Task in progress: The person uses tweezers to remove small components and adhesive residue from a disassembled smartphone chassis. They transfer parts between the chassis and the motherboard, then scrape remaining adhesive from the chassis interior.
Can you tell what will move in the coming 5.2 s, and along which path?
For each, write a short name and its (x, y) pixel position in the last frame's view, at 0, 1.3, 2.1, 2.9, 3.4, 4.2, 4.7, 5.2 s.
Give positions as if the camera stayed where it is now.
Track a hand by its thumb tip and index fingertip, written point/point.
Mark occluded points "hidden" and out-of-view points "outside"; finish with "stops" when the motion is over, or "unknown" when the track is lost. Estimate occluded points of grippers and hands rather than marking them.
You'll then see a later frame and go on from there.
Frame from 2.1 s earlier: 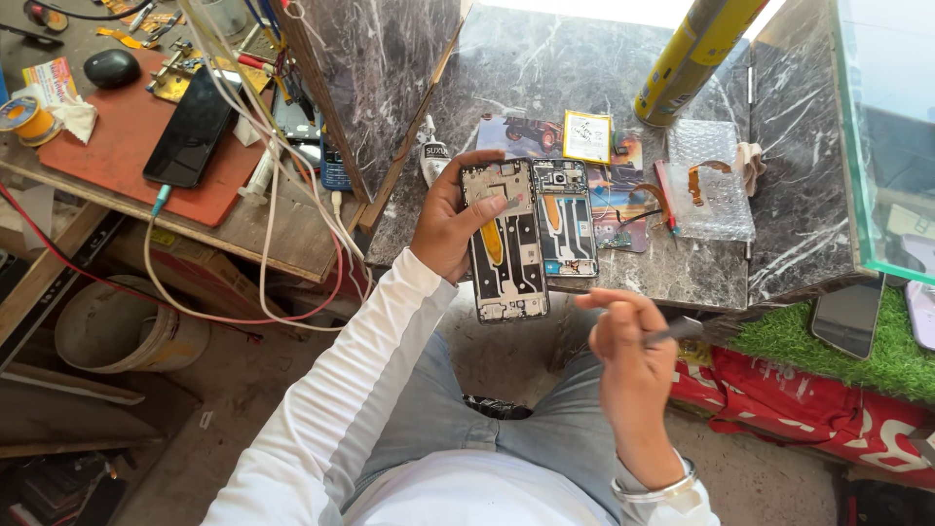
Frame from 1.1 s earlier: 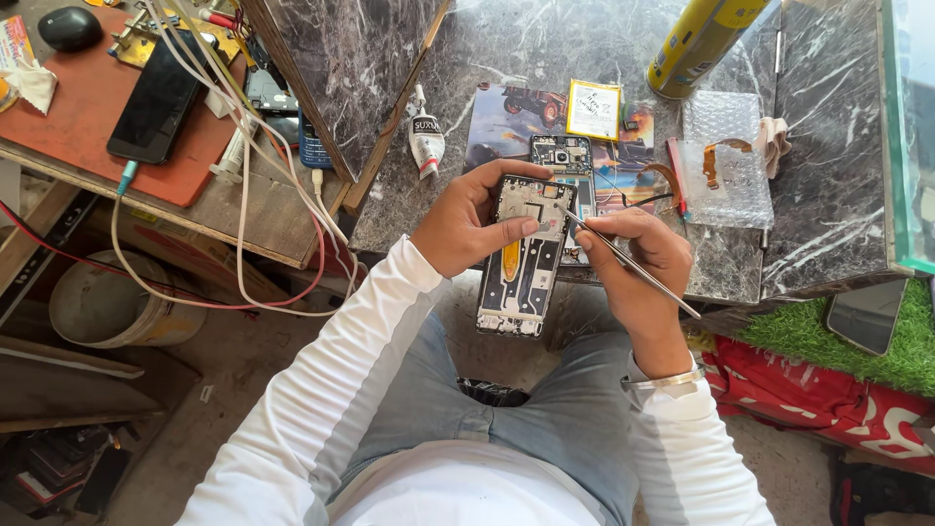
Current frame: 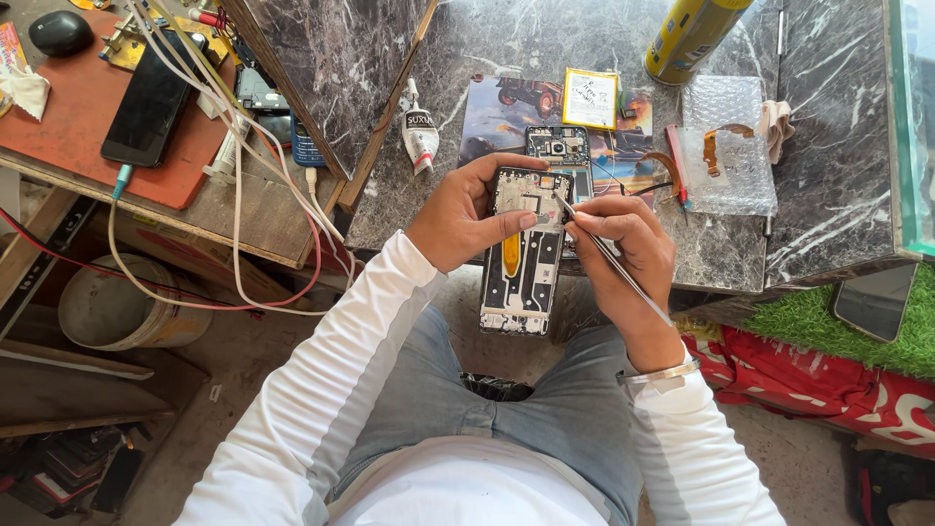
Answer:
phone chassis frame with yellow flex cable: (526, 251) (515, 260) (515, 265) (507, 267) (505, 264) (514, 262) (514, 262) (521, 256)
metal tweezers: (614, 260) (634, 248) (640, 250) (637, 252) (661, 247) stops
right hand: (568, 226)/(581, 220) (577, 226)/(584, 213) (581, 230)/(587, 218) (572, 229)/(584, 223) (602, 217)/(615, 207) (607, 223)/(619, 212) stops

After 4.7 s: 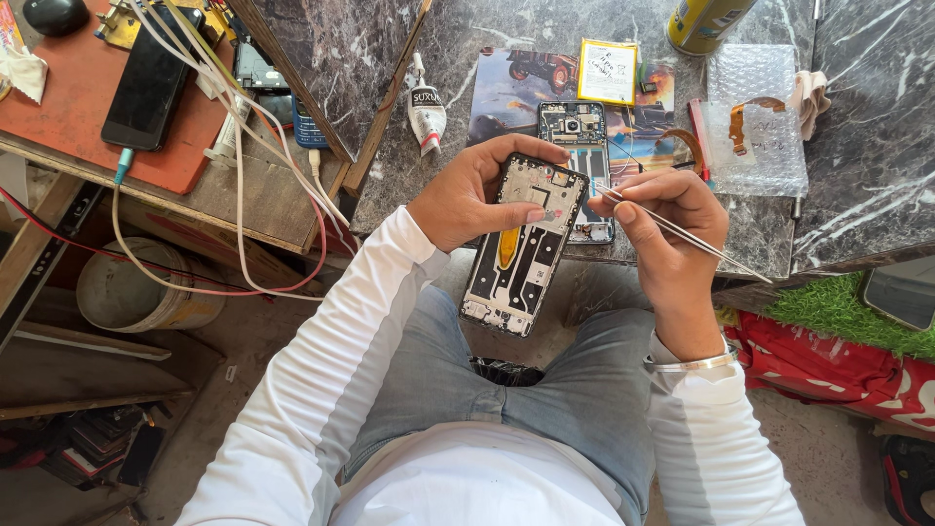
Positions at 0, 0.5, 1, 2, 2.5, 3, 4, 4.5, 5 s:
phone chassis frame with yellow flex cable: (524, 244) (531, 238) (539, 225) (558, 189) (560, 186) (550, 157) (539, 141) (534, 135) (545, 132)
left hand: (542, 218)/(562, 158) (543, 205)/(559, 145) (548, 201)/(560, 130) (524, 190)/(540, 113) (535, 216)/(547, 112) (522, 183)/(519, 89) (523, 197)/(494, 69) (517, 187)/(505, 89) (516, 182)/(506, 82)
right hand: (623, 204)/(633, 193) (625, 202)/(635, 193) (609, 207)/(618, 200) (623, 186)/(633, 176) (624, 182)/(634, 175) (646, 182)/(653, 172) (608, 204)/(618, 198) (612, 205)/(621, 194) (614, 203)/(626, 191)

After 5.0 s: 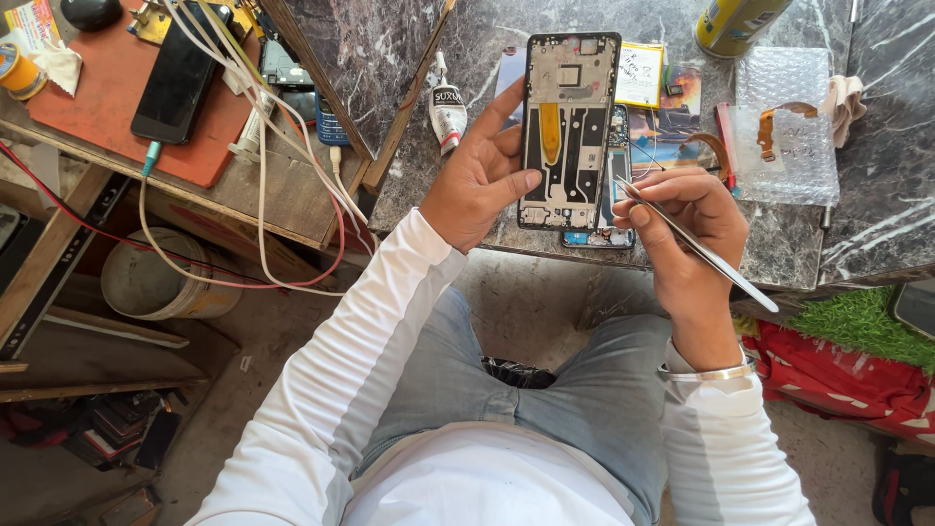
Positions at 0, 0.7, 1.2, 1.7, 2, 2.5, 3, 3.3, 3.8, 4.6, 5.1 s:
phone chassis frame with yellow flex cable: (568, 131) (563, 125) (516, 104) (517, 109) (514, 111) (523, 122) (533, 135) (524, 127) stops
metal tweezers: (697, 244) (697, 241) (700, 236) (701, 232) (733, 236) (680, 291) (673, 273) (671, 267) (643, 287) (625, 305) (619, 306)
left hand: (537, 181)/(530, 80) (537, 173)/(537, 89) (492, 131)/(495, 70) (505, 123)/(490, 59) (510, 147)/(480, 47) (520, 158)/(509, 66) (542, 160)/(531, 81) (578, 197)/(582, 106) (557, 218)/(584, 150) (565, 221)/(593, 161) (563, 222)/(593, 166)
right hand: (637, 205)/(649, 193) (638, 204)/(650, 191) (648, 193)/(665, 181) (649, 190)/(665, 179) (679, 194)/(705, 182) (624, 265)/(632, 250) (620, 252)/(624, 243) (615, 248)/(620, 237) (598, 260)/(614, 243) (593, 269)/(607, 259) (587, 270)/(604, 266)

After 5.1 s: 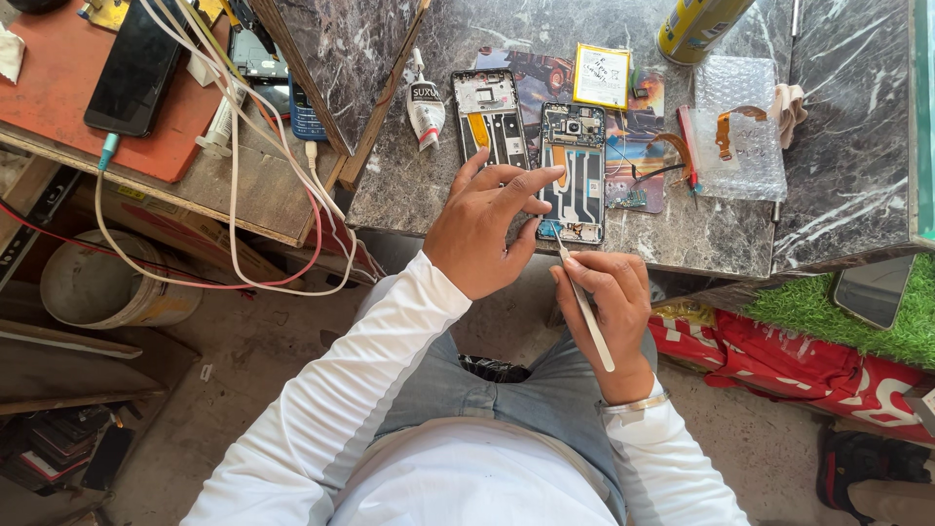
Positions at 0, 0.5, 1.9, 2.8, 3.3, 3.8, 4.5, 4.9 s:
phone chassis frame with yellow flex cable: (491, 130) (491, 130) (491, 130) (453, 190) (492, 243) (544, 203) (496, 92) (493, 102)
metal tweezers: (584, 302) (619, 316) (673, 382) (573, 381) (598, 344) (644, 333) (661, 338) (620, 295)
small blue film piece: (549, 229) hidden (702, 237) stops
left hand: (529, 222)/(558, 167) (528, 221)/(554, 164) (509, 199)/(522, 140) (422, 248)/(442, 228) (480, 336)/(477, 343) (456, 276)/(505, 210) (439, 138)/(500, 98) (438, 147)/(495, 115)
right hand: (553, 269)/(569, 264) (587, 261)/(605, 262) (686, 344)/(654, 328) (559, 362)/(532, 346) (538, 324)/(567, 300) (574, 302)/(621, 281) (627, 294)/(639, 265) (563, 270)/(563, 244)

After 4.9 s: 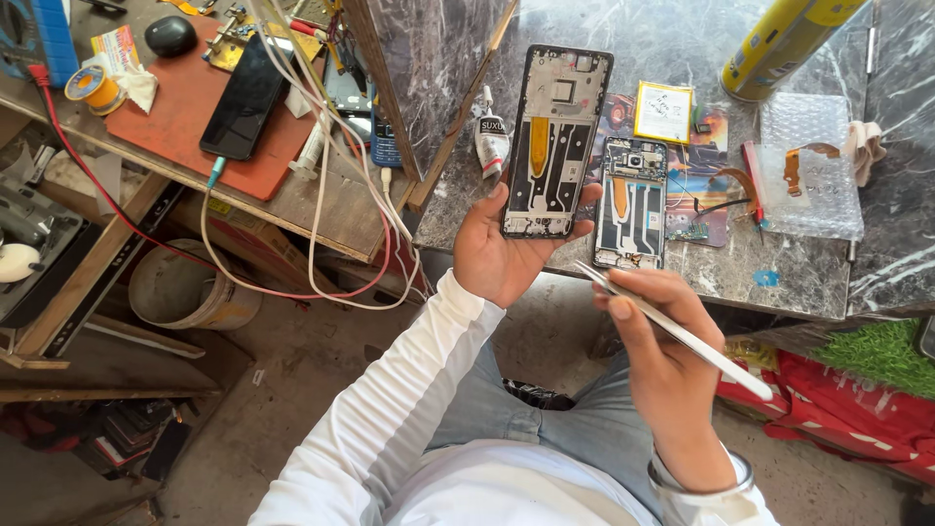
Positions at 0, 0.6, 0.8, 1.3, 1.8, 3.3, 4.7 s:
metal tweezers: (675, 330) (594, 279) (593, 277) (588, 278) (578, 279) (565, 296) (549, 297)
right hand: (617, 302)/(618, 276) (538, 254)/(547, 240) (536, 255)/(545, 242) (532, 252)/(541, 241) (524, 250)/(530, 238) (516, 263)/(530, 249) (507, 265)/(521, 252)

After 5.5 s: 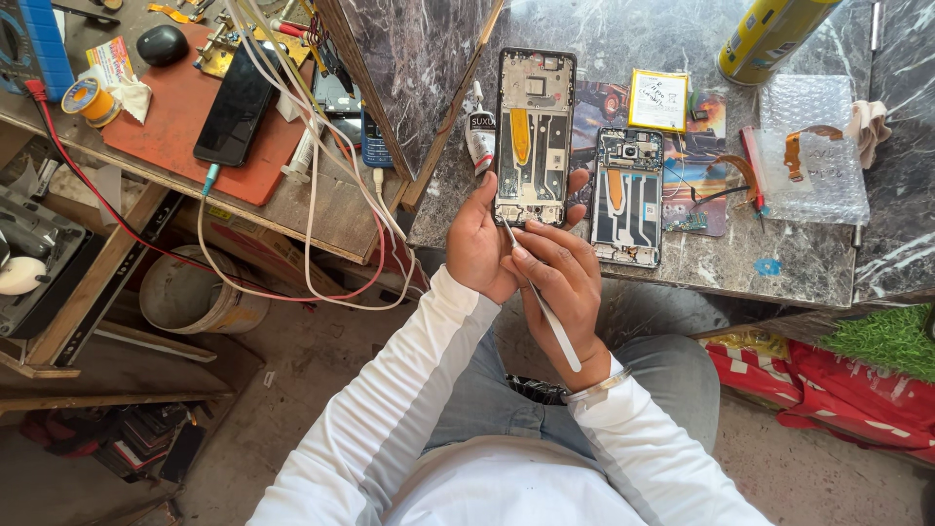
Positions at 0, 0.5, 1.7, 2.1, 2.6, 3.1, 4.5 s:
metal tweezers: (544, 298) (558, 298) (582, 281) (572, 290) (566, 304) (590, 310) (581, 300)
right hand: (506, 260)/(516, 251) (513, 258)/(525, 247) (532, 249)/(542, 237) (527, 253)/(540, 245) (526, 259)/(532, 247) (545, 264)/(558, 255) (543, 266)/(542, 248)

